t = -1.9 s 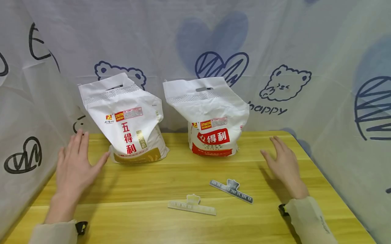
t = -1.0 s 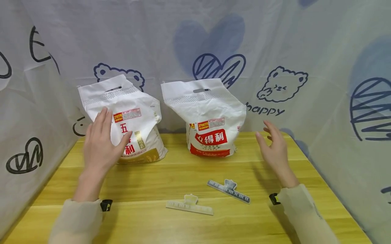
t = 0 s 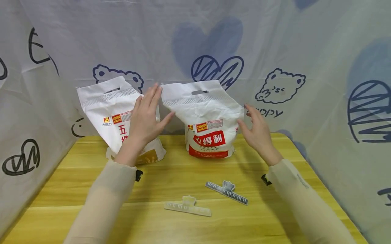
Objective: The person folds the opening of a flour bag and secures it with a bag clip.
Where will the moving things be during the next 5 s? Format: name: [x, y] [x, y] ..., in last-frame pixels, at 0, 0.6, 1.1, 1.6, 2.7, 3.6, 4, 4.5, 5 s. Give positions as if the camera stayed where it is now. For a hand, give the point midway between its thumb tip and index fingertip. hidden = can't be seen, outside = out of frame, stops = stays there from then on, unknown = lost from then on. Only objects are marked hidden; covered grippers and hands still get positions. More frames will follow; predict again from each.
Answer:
left hand: [168, 101] [196, 93] [210, 88] [213, 89] [203, 104] [207, 106] [206, 100] stops
right hand: [238, 113] [234, 110] [233, 110] [232, 111] [235, 119] [233, 116] [230, 116] stops

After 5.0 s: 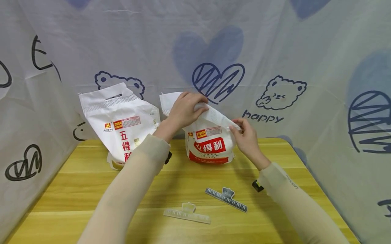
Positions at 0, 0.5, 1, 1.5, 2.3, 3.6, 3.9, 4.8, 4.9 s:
right hand: [229, 124] [229, 124] [230, 124] [232, 129] [221, 158] [221, 189] [220, 188] [221, 183] [221, 181]

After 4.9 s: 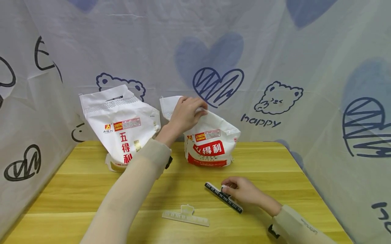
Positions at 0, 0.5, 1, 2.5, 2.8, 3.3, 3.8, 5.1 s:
black bag clip: [224, 197] [221, 186] [221, 171] [241, 126] [239, 119] [233, 113] [226, 116] [222, 126]
right hand: [219, 184] [219, 175] [222, 163] [244, 124] [242, 118] [237, 110] [229, 112] [221, 121]

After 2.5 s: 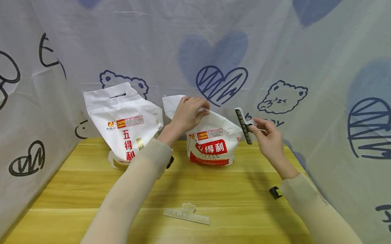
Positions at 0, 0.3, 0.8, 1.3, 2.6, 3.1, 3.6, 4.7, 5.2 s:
black bag clip: [244, 125] [242, 118] [236, 112] [229, 115] [225, 126] [226, 124] [226, 121] stops
left hand: [207, 111] [207, 111] [207, 111] [207, 111] [206, 111] [206, 110] [207, 108] [166, 108] [151, 104]
right hand: [247, 123] [245, 117] [240, 109] [232, 111] [223, 120] [224, 119] [227, 115] [218, 119] [193, 122]

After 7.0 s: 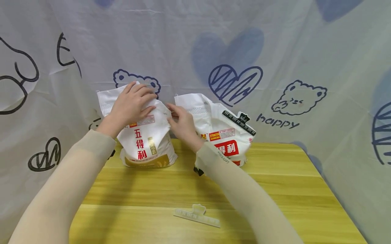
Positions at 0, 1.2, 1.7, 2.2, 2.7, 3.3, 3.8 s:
left hand: [156, 102] [145, 110] [143, 113] [144, 108] [139, 104] stops
right hand: [168, 111] [164, 125] [161, 126] [166, 119] [164, 118] [165, 119] [167, 121]

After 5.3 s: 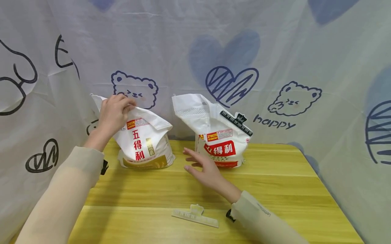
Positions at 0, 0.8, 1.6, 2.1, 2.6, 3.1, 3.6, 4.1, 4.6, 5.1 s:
white bag clip: [195, 216] [195, 216] [195, 216] [195, 217] [195, 216] [196, 217] [194, 211] [190, 199] [186, 177] [184, 157]
right hand: [183, 155] [189, 179] [192, 201] [194, 205] [193, 205] [192, 203] [192, 198] [191, 187] [191, 170] [190, 154]

